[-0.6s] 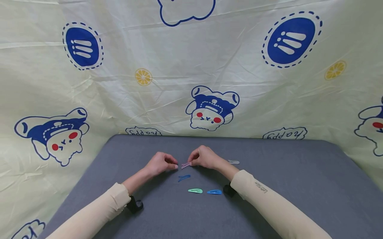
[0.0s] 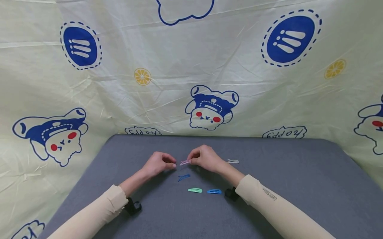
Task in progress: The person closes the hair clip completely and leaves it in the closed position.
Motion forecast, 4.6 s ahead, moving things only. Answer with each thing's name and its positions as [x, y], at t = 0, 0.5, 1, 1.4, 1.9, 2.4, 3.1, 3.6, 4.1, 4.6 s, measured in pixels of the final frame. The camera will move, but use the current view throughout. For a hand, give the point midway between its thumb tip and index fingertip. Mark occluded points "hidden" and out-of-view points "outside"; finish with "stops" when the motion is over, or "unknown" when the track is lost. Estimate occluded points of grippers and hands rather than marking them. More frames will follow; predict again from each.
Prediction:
pink snap hair clip: [186, 162] [190, 160] [194, 163] [201, 165] [208, 169] [213, 177] [217, 187] [214, 190] [212, 191] [211, 191]
left hand: [183, 163] [184, 161] [189, 162] [191, 164] [199, 171] [203, 178] [211, 188] [216, 190] stops
right hand: [195, 161] [200, 159] [205, 162] [211, 164] [220, 169] [225, 177] [229, 185] [226, 190] [224, 192] [223, 191]

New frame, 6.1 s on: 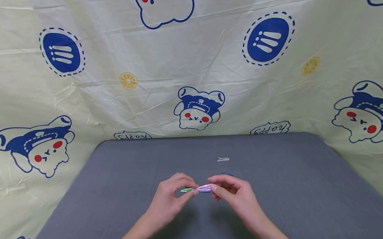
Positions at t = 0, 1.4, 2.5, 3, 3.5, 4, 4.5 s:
pink snap hair clip: [205, 188] [224, 183] [228, 187] stops
left hand: [207, 190] [224, 183] [228, 187] [228, 188] [228, 188] [225, 181] [223, 173]
right hand: [216, 182] [233, 183] [237, 186] [236, 186] [237, 187] [238, 180] [238, 174]

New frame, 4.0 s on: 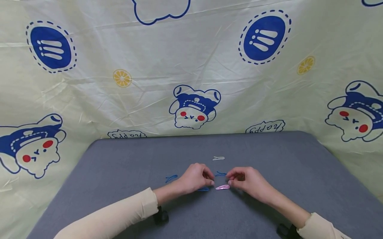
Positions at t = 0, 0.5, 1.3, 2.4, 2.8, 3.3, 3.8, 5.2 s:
blue snap hair clip: [221, 174] [221, 174] [221, 173] [220, 171] [216, 169] [213, 169] [208, 175] [203, 187]
left hand: [220, 180] [219, 172] [218, 172] [215, 168] [210, 167] [205, 169] [201, 175] [208, 187]
right hand: [234, 179] [233, 173] [231, 173] [229, 169] [226, 167] [223, 169] [219, 173] [213, 186]

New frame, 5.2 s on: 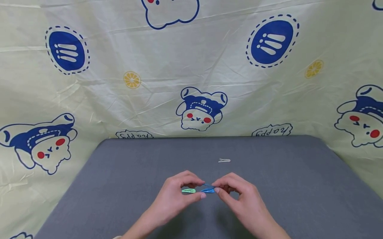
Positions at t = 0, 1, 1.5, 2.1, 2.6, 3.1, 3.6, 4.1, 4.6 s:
blue snap hair clip: [209, 187] [208, 188] [208, 187] [209, 190] [208, 187] [208, 186] [208, 186] [202, 189] [194, 197]
left hand: [214, 188] [212, 188] [211, 187] [212, 189] [211, 185] [211, 185] [209, 185] [204, 188] [195, 197]
right hand: [220, 187] [219, 186] [219, 185] [220, 188] [220, 185] [219, 183] [218, 185] [211, 188] [204, 197]

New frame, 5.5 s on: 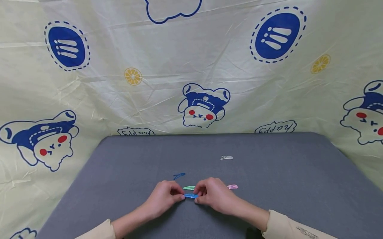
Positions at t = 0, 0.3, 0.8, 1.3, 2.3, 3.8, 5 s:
left hand: [193, 194] [192, 195] [192, 196] [192, 197] [194, 176] [221, 156] [224, 157]
right hand: [202, 197] [201, 196] [202, 197] [202, 198] [212, 181] [239, 154] [236, 157]

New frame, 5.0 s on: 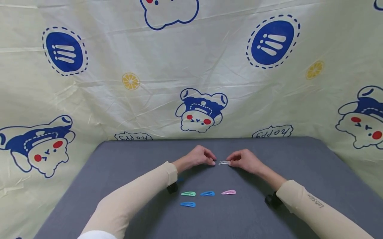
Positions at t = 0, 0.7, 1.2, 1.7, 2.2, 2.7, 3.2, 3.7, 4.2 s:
white snap hair clip: [224, 163] [224, 163] [223, 162] [221, 162] [220, 161] [218, 164] [216, 171] [214, 184] [212, 191]
left hand: [222, 161] [220, 159] [216, 158] [211, 159] [207, 160] [205, 163] [202, 171] [204, 184] [205, 191]
right hand: [234, 161] [234, 162] [233, 162] [231, 161] [230, 161] [229, 165] [228, 171] [226, 183] [224, 190]

